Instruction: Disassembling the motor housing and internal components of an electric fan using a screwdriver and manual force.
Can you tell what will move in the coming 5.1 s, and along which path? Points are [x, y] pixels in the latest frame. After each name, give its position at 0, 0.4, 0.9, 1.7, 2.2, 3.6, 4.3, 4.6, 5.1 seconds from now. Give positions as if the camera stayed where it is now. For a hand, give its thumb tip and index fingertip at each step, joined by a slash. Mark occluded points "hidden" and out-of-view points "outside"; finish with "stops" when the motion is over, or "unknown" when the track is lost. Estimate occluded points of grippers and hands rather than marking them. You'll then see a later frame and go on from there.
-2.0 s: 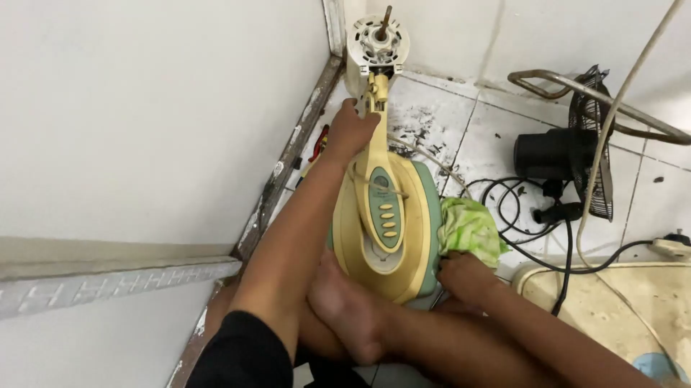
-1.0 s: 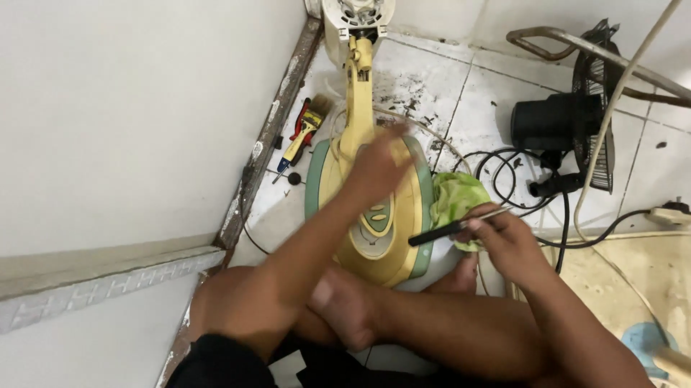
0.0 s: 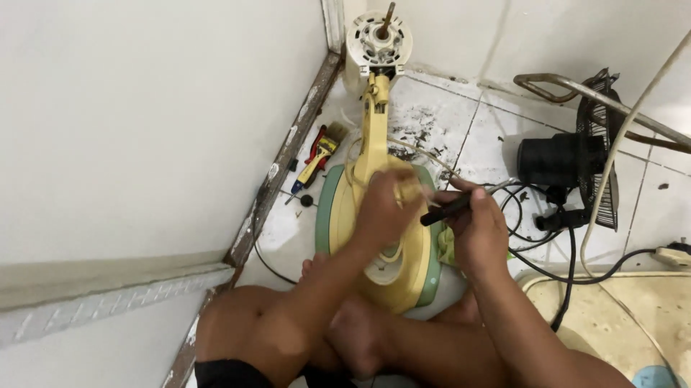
yellow and green fan base: [376, 232] [376, 232] [391, 225] [424, 256] [440, 322] [457, 311] [454, 300] [459, 313] [459, 327]
cream fan motor housing: [378, 45] [378, 45] [387, 45] outside [401, 44] [433, 92] [430, 89] [450, 86] [447, 80]
black-handled screwdriver: [459, 205] [448, 216] [444, 210] [477, 211] [509, 270] [545, 252] [520, 229] [563, 237] [543, 221]
left hand: [423, 189]/[411, 172] [365, 77]/[350, 96] [383, 71]/[363, 87] [445, 116]/[393, 55] [420, 186]/[431, 153] [388, 234]/[404, 153] [438, 238]/[421, 169] [449, 243]/[439, 170] [455, 231]/[442, 170]
right hand: [484, 190]/[455, 177] [446, 216]/[439, 204] [443, 213]/[435, 200] [474, 227]/[466, 204] [502, 300]/[498, 263] [558, 284]/[528, 253] [538, 230]/[567, 221] [558, 275]/[584, 252] [554, 255]/[565, 231]

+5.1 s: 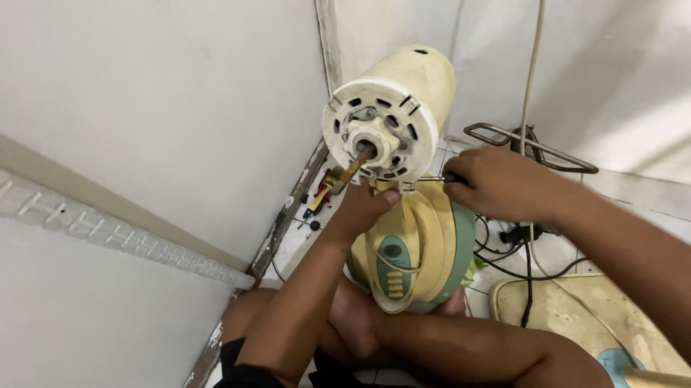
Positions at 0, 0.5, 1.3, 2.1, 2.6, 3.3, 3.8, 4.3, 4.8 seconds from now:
cream fan motor housing: [389, 116] [398, 111] [408, 112] [424, 109] [425, 112] [421, 113] [420, 113] [419, 116] [422, 118]
black-handled screwdriver: [444, 178] [442, 174] [459, 171] [462, 166] [461, 177] hidden hidden [444, 227] [448, 219]
left hand: [403, 196]/[397, 173] [421, 189]/[409, 180] [418, 210]/[398, 162] [388, 179]/[398, 153] [392, 185]/[398, 155] [390, 185]/[391, 150] [386, 187]/[381, 149] [392, 187]/[385, 150] [386, 181]/[394, 172]
right hand: [450, 191]/[460, 187] [460, 188]/[455, 181] [467, 177]/[461, 147] [470, 169]/[464, 153] [460, 175]/[455, 162] [455, 169]/[455, 169] [445, 178]/[447, 172] [433, 178]/[433, 194] [430, 181]/[440, 194]

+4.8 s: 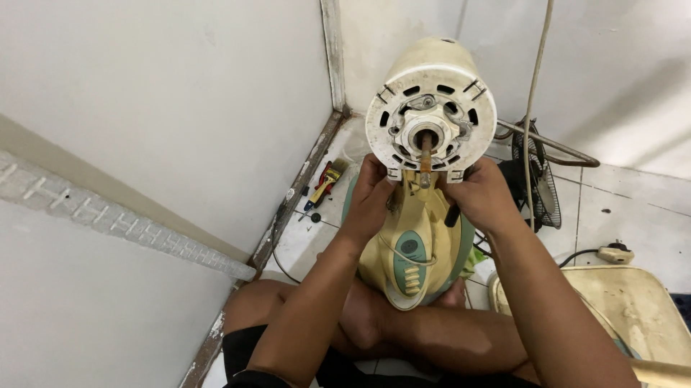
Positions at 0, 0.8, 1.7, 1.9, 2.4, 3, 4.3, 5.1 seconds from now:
yellow and green fan base: [411, 239] [411, 237] [411, 240] [411, 240] [411, 240] [409, 244] [391, 240] [412, 243]
cream fan motor housing: [431, 110] [446, 108] [449, 107] [449, 107] [449, 107] [444, 115] [473, 107] [462, 108]
black-handled screwdriver: [453, 212] [443, 206] [471, 207] [475, 214] [485, 224] [430, 214] [434, 210] hidden
metal pivot bolt: hidden hidden hidden [460, 184] [475, 184] hidden hidden hidden
left hand: [391, 173]/[399, 165] [396, 176]/[400, 173] [388, 170]/[397, 167] [386, 167]/[397, 165] [387, 165]/[399, 163] [394, 153]/[408, 146] [297, 222]/[298, 223] [419, 146]/[417, 69]
right hand: [437, 174]/[446, 187] [446, 173]/[454, 173] [467, 166]/[481, 161] [475, 179]/[491, 168] [488, 189]/[507, 186] [433, 156]/[439, 134] [406, 210]/[428, 177] [408, 206]/[425, 187]

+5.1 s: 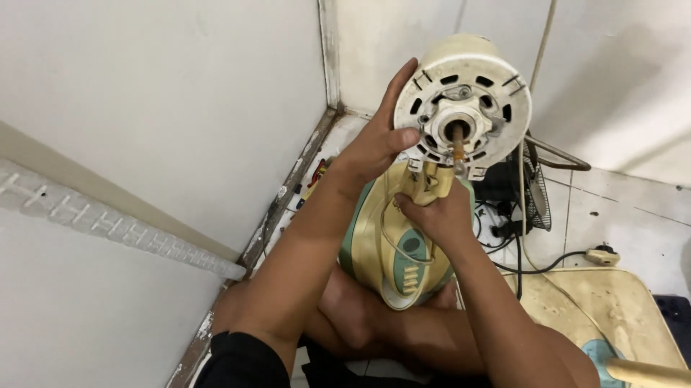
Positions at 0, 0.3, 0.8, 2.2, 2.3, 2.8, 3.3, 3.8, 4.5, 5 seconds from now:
yellow and green fan base: [405, 239] [407, 242] [409, 240] [404, 245] [406, 245] [404, 243] [400, 240] [388, 232] [383, 236] [384, 238]
cream fan motor housing: [462, 105] [455, 104] [458, 99] [446, 72] [422, 66] [392, 43] [303, 72] [332, 84] [369, 82] [359, 112]
left hand: [418, 141]/[418, 63] [400, 137]/[409, 66] [433, 151]/[395, 73] [400, 104]/[356, 42] [374, 100]/[340, 40] [350, 63]/[303, 6] [283, 109]/[302, 58] [306, 145]/[279, 72] [343, 100]/[322, 72] [337, 133]/[323, 111]
right hand: [402, 202]/[420, 184] [398, 202]/[415, 179] [402, 197]/[418, 179] [395, 207]/[414, 177] [394, 207]/[413, 175] [390, 209]/[408, 178] [384, 199]/[411, 168] [358, 177]/[376, 154] [367, 176]/[380, 163] [365, 172]/[381, 167]

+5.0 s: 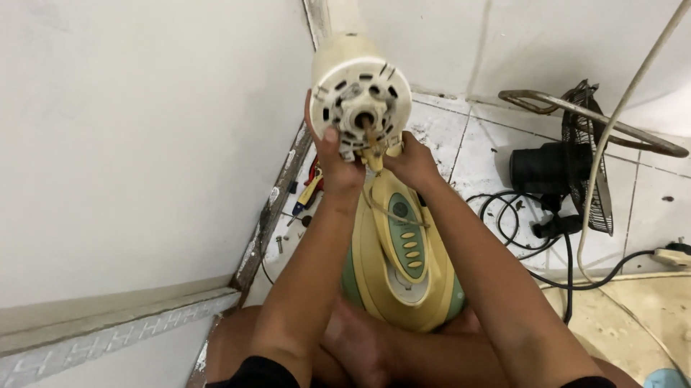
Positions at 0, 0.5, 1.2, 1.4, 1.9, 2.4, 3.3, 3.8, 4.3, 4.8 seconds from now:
cream fan motor housing: [357, 95] [451, 157] [466, 187] [467, 191] [468, 200] [497, 174] [477, 108] [490, 173] [461, 192] [464, 197]
black-handled screwdriver: hidden [473, 226] [485, 242] [485, 244] [480, 250] [480, 243] [459, 186] [477, 244] [462, 256] [475, 253]
left hand: [328, 130]/[309, 91] [444, 221]/[425, 137] [386, 174]/[363, 152] [367, 174]/[365, 174] [348, 170]/[355, 171] [363, 150]/[364, 142] [387, 119]/[391, 119] [380, 139]/[382, 128] [421, 204]/[402, 181] [429, 222]/[413, 185]
right hand: [376, 156]/[396, 143] [507, 159]/[465, 160] [493, 197]/[478, 200] [498, 201]/[480, 196] [492, 207]/[476, 205] [543, 186]/[502, 173] [519, 120]/[479, 107] [537, 184]/[494, 171] [502, 203]/[464, 197] [496, 204]/[467, 200]

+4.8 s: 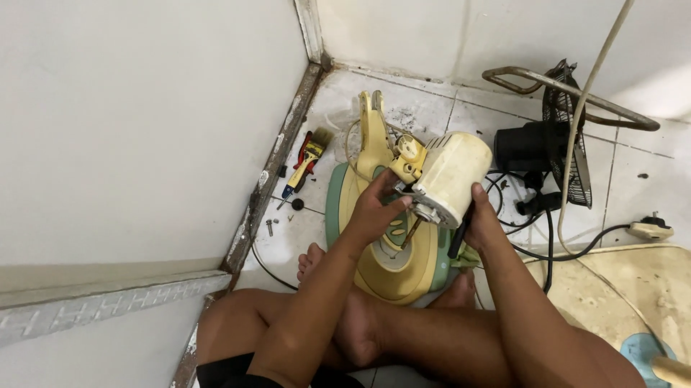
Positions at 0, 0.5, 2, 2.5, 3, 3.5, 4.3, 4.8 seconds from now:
cream fan motor housing: [449, 178] [443, 184] [435, 174] [417, 188] stops
black-handled screwdriver: [460, 234] [472, 240] hidden hidden [462, 274] [424, 172] [420, 163] [423, 165]
left hand: [414, 201]/[399, 166] [405, 190]/[396, 165] [397, 159]/[390, 139] [378, 176]/[377, 148] stops
right hand: [480, 184]/[454, 182] [468, 190]/[465, 181] [436, 213]/[463, 179] [420, 244]/[435, 196] [462, 298]/[461, 272] [432, 186]/[418, 165] [444, 176]/[426, 160] [442, 177]/[424, 160]

